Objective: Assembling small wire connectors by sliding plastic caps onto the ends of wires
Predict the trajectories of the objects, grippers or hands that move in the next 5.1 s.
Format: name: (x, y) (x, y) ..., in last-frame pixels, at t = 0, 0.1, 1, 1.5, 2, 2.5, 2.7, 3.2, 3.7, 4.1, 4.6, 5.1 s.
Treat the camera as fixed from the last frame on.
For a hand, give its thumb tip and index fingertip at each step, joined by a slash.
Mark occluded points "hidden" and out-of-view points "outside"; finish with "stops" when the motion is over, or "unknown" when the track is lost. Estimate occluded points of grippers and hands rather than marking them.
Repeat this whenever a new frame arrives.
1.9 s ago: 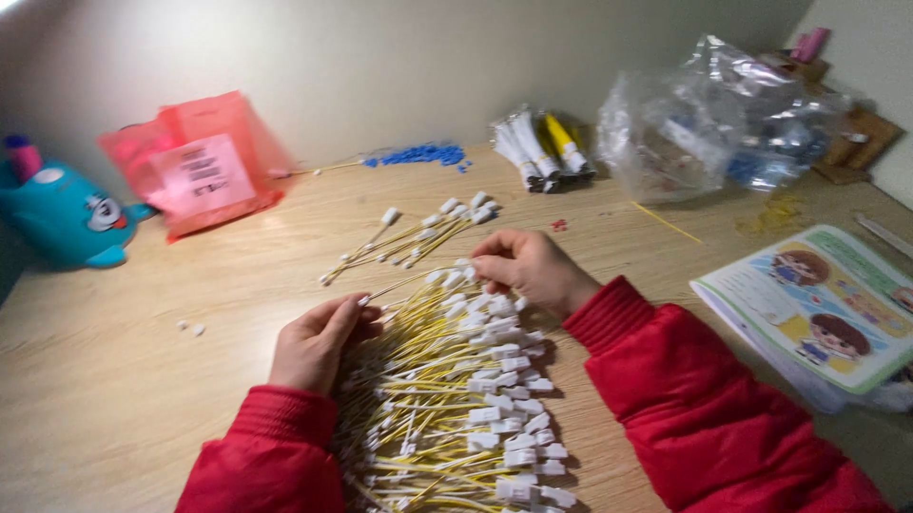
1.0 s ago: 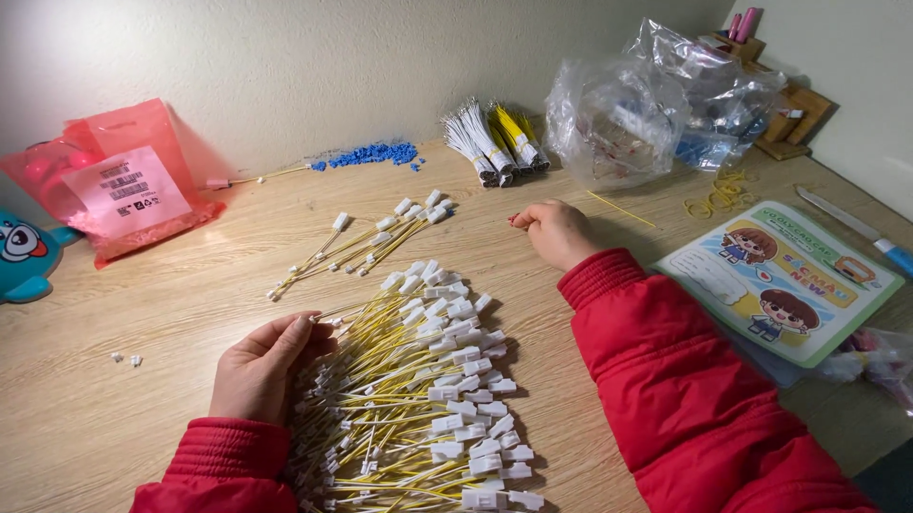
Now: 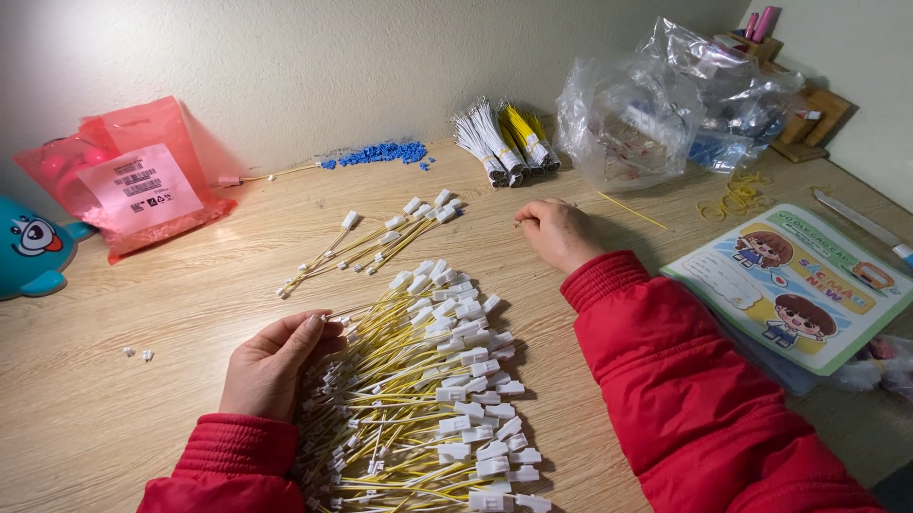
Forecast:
yellow and white wire with white connectors: (365, 304) (364, 305) (367, 306) (376, 306) (344, 318) (346, 329) (348, 330) (344, 334) (341, 340) (343, 338) (346, 338) hidden
right hand: (531, 220)/(519, 222) (529, 224)/(516, 224) (513, 233)/(514, 234) (443, 246)/(447, 233) (338, 322)/(335, 306) (323, 321)/(322, 319) (321, 323)/(323, 320) (324, 321)/(326, 322) (319, 330)/(320, 330) (321, 327)/(317, 324) (336, 327)/(333, 331) (385, 225)/(381, 228)

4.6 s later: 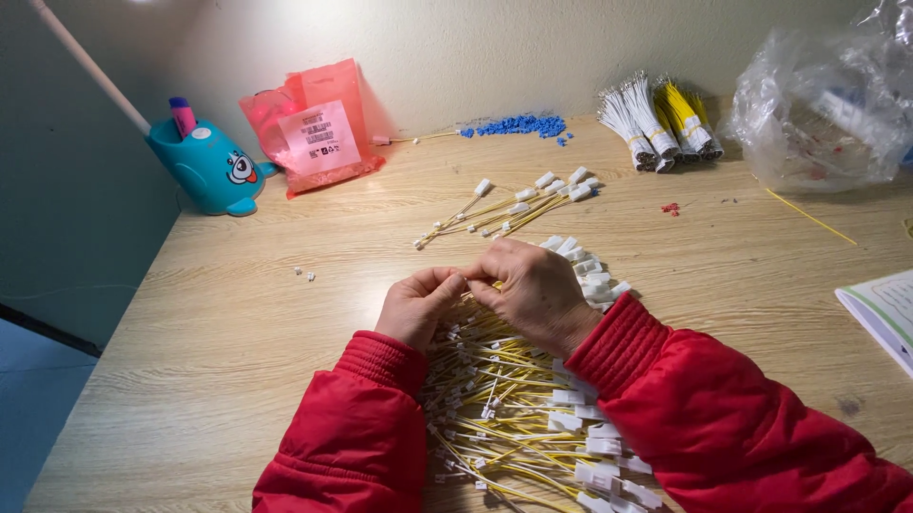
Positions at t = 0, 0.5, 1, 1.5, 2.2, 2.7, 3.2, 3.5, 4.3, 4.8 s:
yellow and white wire with white connectors: (454, 217) (454, 217) (448, 220) (478, 186) (499, 252) (503, 255) (487, 267) stops
left hand: (462, 279)/(463, 280) (459, 285)/(463, 269) (463, 287)/(467, 270) (464, 283)/(466, 269) (445, 269)/(445, 255) (447, 273)/(446, 262) (439, 277)/(442, 266) stops
right hand: (472, 280)/(469, 283) (521, 195)/(515, 198) (471, 192)/(472, 200) (505, 177)/(501, 176) (564, 235)/(548, 245) (566, 251)/(552, 238) (702, 214)/(674, 211) (701, 217)/(674, 217) (677, 227)/(661, 231) (676, 220)/(663, 218)

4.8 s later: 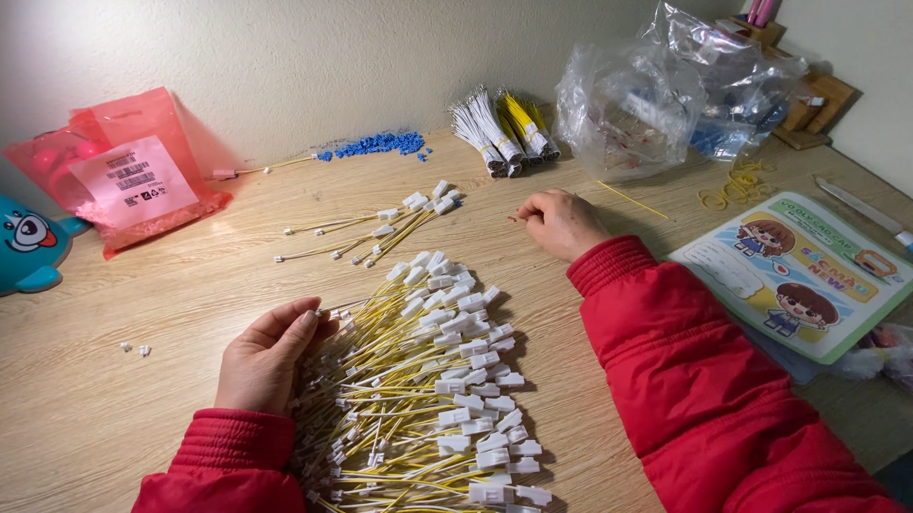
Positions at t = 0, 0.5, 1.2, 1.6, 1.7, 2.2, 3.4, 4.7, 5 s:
yellow and white wire with white connectors: (359, 301) (360, 303) (362, 303) (374, 298) (372, 298) (350, 311) (339, 329) stops
left hand: (313, 320)/(316, 304) (317, 316)/(316, 302) (321, 316)/(319, 302) (329, 312)/(325, 296) (328, 312)/(328, 296) (327, 313)/(325, 298) (323, 313)/(312, 292) stops
right hand: (534, 217)/(524, 217) (524, 220)/(520, 219) (512, 220)/(517, 225) (470, 223)/(467, 220) (443, 246)/(440, 246) (338, 305)/(336, 302) (318, 315)/(316, 315) (334, 315)/(324, 314) (332, 317)/(323, 317)

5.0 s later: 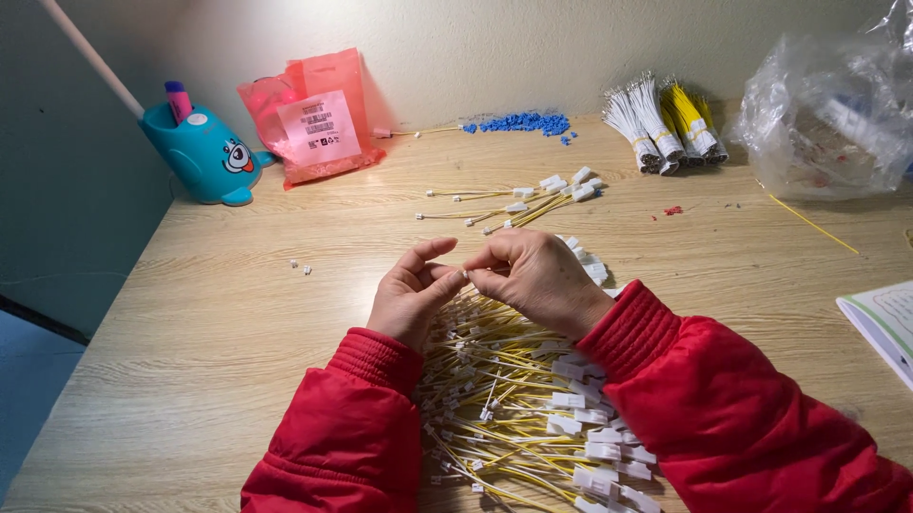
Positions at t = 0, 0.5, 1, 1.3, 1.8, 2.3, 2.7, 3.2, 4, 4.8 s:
yellow and white wire with white connectors: (466, 215) (466, 215) (468, 212) (476, 191) (498, 273) (486, 264) (484, 271) (482, 268) (492, 274) (479, 276)
left hand: (460, 276)/(449, 243) (460, 281)/(463, 264) (459, 276)/(462, 258) (455, 273)/(451, 246) (442, 262)/(445, 251) (438, 267)/(440, 260) (439, 267)/(440, 256) (440, 268)/(442, 259) (454, 265)/(452, 254) (455, 267)/(454, 255)
right hand: (473, 274)/(464, 272) (528, 218)/(522, 226) (503, 207)/(506, 209) (513, 190)/(521, 192) (549, 268)/(552, 268) (648, 198)/(635, 192) (674, 218)/(658, 215) (662, 214)/(660, 219) (508, 239)/(500, 242) (492, 260)/(484, 256)

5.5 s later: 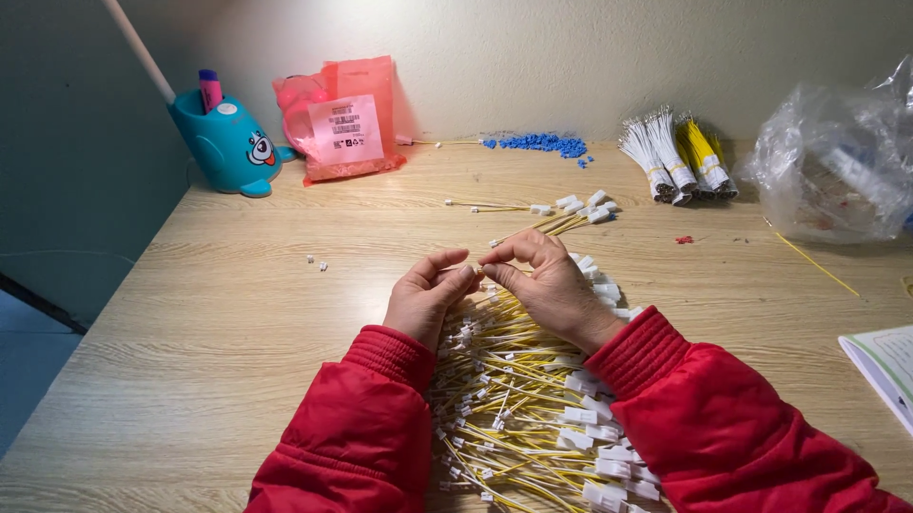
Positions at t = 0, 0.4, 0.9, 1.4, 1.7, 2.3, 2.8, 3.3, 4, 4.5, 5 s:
left hand: (475, 271)/(465, 252) (473, 272)/(463, 252) (471, 276)/(462, 257) (470, 276)/(457, 254) (468, 276)/(457, 252) (468, 277)/(457, 252) (468, 279)/(458, 253) (467, 279)/(457, 254) (471, 283)/(459, 257) (475, 285)/(463, 257) (484, 289)/(474, 257)
right hand: (480, 266)/(481, 259) (477, 269)/(476, 262) (483, 273)/(480, 269) (478, 271)/(475, 269) (483, 275)/(478, 269) (483, 274)/(481, 266) (485, 278)/(481, 271) (485, 274)/(482, 272) (486, 279)/(482, 275) (483, 282)/(480, 280) (499, 294)/(500, 292)

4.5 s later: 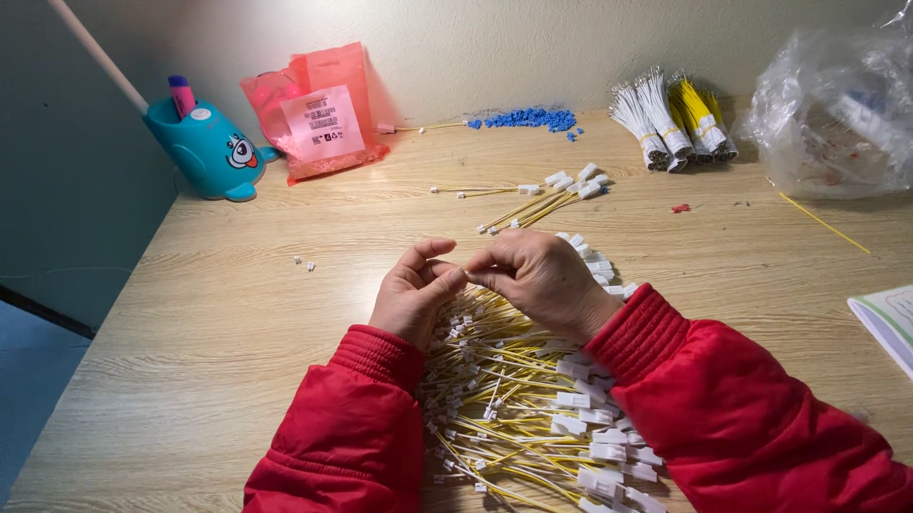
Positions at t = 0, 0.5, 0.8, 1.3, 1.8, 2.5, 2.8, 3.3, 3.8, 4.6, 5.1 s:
yellow and white wire with white connectors: (482, 190) (482, 190) (482, 190) (479, 187) (482, 175) (507, 252) (504, 255) (494, 261) stops
left hand: (462, 275)/(449, 246) (472, 278)/(460, 246) (487, 285)/(480, 256) (482, 284)/(485, 272) (453, 257)/(451, 238) (452, 263)/(449, 251) (443, 268)/(441, 254) stops
right hand: (465, 273)/(462, 271) (484, 283)/(485, 281) (493, 276)/(493, 288) (515, 186)/(519, 190) (540, 179)/(542, 182) (580, 256)/(572, 247) (573, 264)/(565, 247) (704, 214)/(670, 210) (670, 221)/(663, 216) (659, 230)/(657, 229) (654, 232)/(659, 231)

